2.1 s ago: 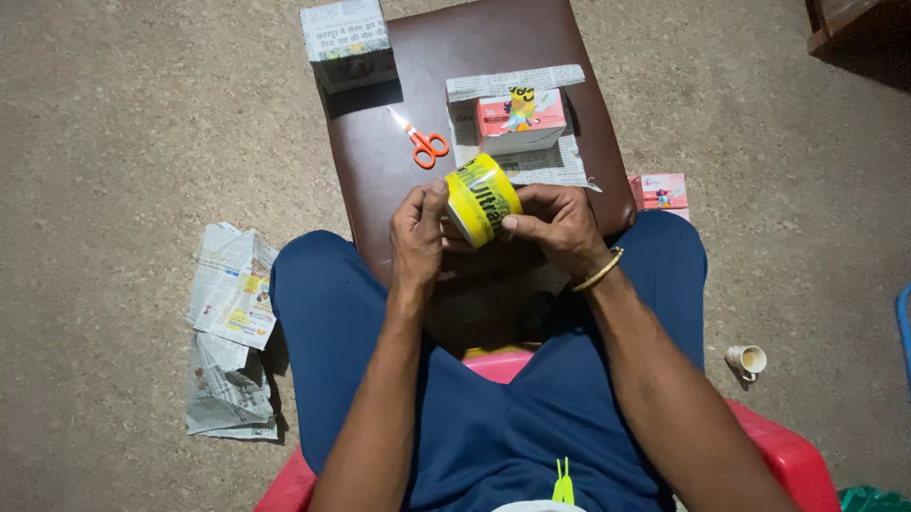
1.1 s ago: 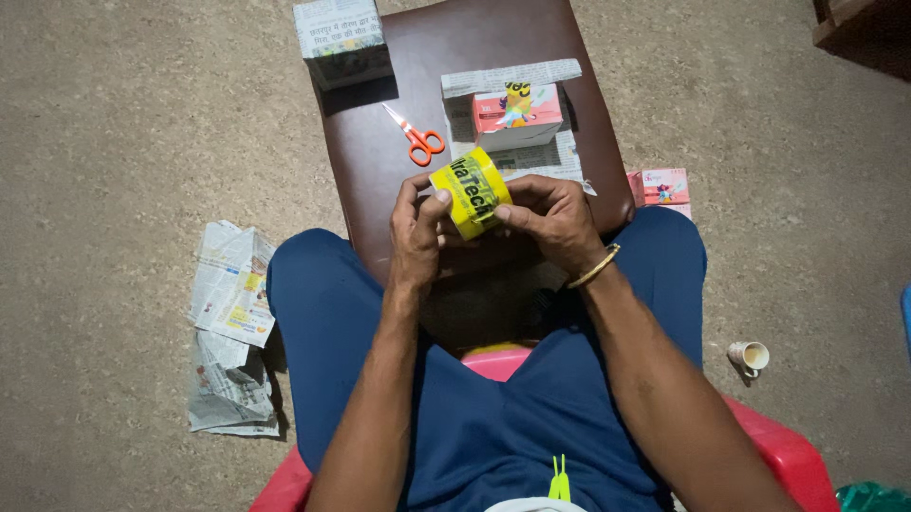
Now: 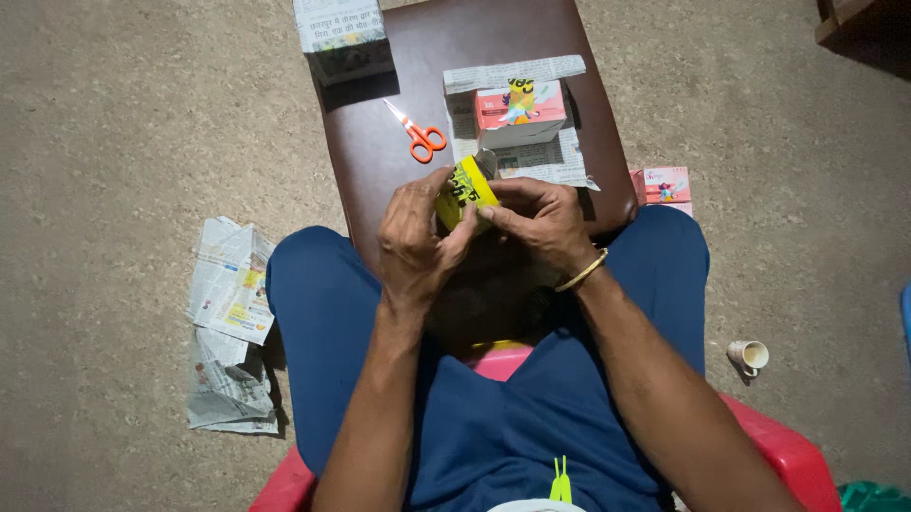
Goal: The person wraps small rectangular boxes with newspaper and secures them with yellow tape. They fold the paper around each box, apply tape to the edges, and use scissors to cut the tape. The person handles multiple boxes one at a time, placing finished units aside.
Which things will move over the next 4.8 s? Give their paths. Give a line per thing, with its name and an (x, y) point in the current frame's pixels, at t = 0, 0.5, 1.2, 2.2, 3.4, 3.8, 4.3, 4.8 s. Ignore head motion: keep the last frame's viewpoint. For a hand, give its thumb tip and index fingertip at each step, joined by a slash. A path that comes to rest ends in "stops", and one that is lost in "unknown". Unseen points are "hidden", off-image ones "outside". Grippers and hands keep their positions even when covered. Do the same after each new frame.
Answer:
yellow tape roll: (467, 195) (471, 199) (469, 198) (446, 209) (394, 211) (399, 209) (395, 209) (400, 221)
orange-handled scissors: (417, 134) (417, 134) (417, 134) (417, 134) (414, 131) (427, 153) (440, 204) (471, 232)
left hand: (468, 204)/(448, 170) (457, 199)/(443, 169) (450, 206)/(450, 184) (408, 174)/(401, 173) (381, 176)/(371, 169) (383, 177)/(377, 169) (384, 167)/(381, 163) (382, 179)/(388, 167)
right hand: (487, 212)/(483, 189) (484, 216)/(479, 193) (484, 216)/(479, 192) (468, 230)/(462, 206) (430, 146)/(432, 139) (441, 156)/(444, 155) (450, 210)/(459, 201) (484, 247)/(480, 226)

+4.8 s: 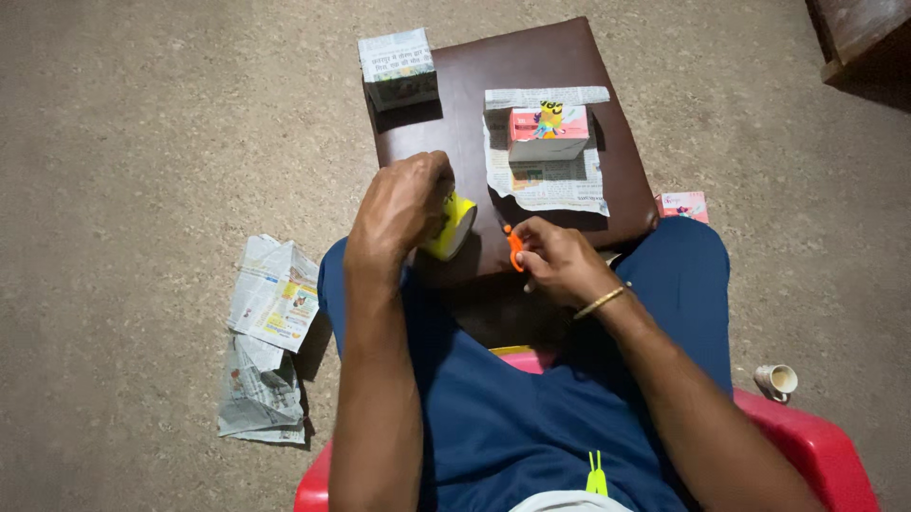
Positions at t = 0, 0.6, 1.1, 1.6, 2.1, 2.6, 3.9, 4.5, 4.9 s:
yellow tape roll: (451, 226) (465, 219) (469, 223) (472, 225) (467, 249) (467, 249) hidden hidden hidden
orange-handled scissors: (512, 242) (523, 201) (505, 207) (511, 202) (493, 208) (446, 202) (443, 186) stops
cut piece of yellow tape: hidden hidden hidden hidden (475, 182) (435, 186) (493, 180) (524, 186) (528, 187)
left hand: (436, 188)/(441, 178) (452, 179)/(451, 182) (461, 181)/(462, 182) (461, 186)/(464, 183) (467, 174)/(460, 167) (420, 187)/(415, 186) (472, 196)/(480, 181) (458, 175)/(490, 172) (491, 179)/(509, 184)
right hand: (524, 257)/(519, 239) (541, 226)/(531, 185) (521, 233)/(510, 194) (528, 213)/(510, 194) (513, 231)/(499, 200) (459, 207)/(464, 206) (509, 168)/(499, 180) (540, 172)/(533, 177) (553, 170)/(546, 173)

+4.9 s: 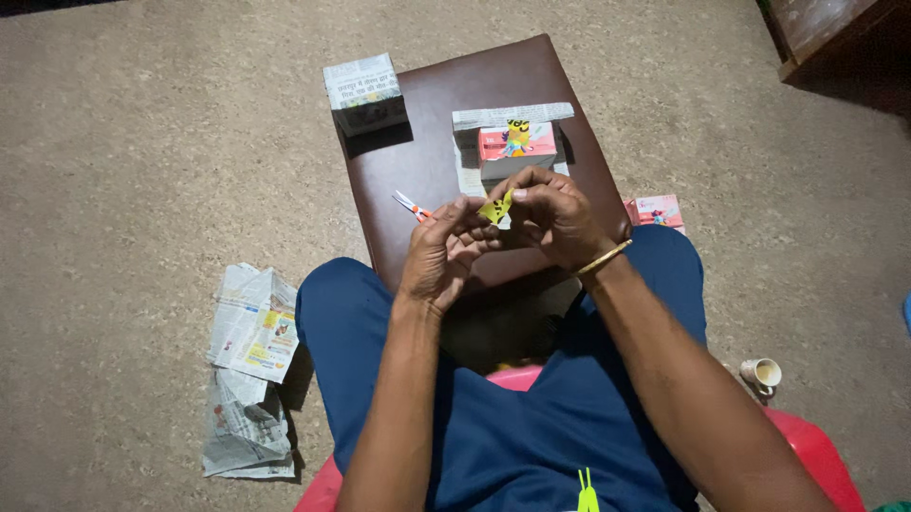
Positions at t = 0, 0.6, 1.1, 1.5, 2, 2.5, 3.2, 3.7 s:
newspaper wrapping sheet: (473, 166) (473, 166) (473, 166) (522, 183) (528, 159) (525, 154) (512, 163) (509, 163)
cut piece of yellow tape: (497, 208) (497, 193) (525, 171) (550, 145) (553, 113) (533, 125) (513, 144) (510, 142)
left hand: (460, 203)/(479, 205) (481, 201)/(474, 189) (500, 200)/(469, 165) (508, 220)/(516, 205) (507, 152)/(510, 148) (502, 144)/(502, 137) (502, 149)/(503, 140) (497, 150)/(504, 139)
right hand: (520, 190)/(514, 193) (518, 186)/(512, 193) (530, 171)/(537, 165) (543, 154)/(555, 146) (547, 120)/(562, 111) (536, 132)/(548, 127) (520, 144)/(530, 132) (514, 146)/(525, 126)

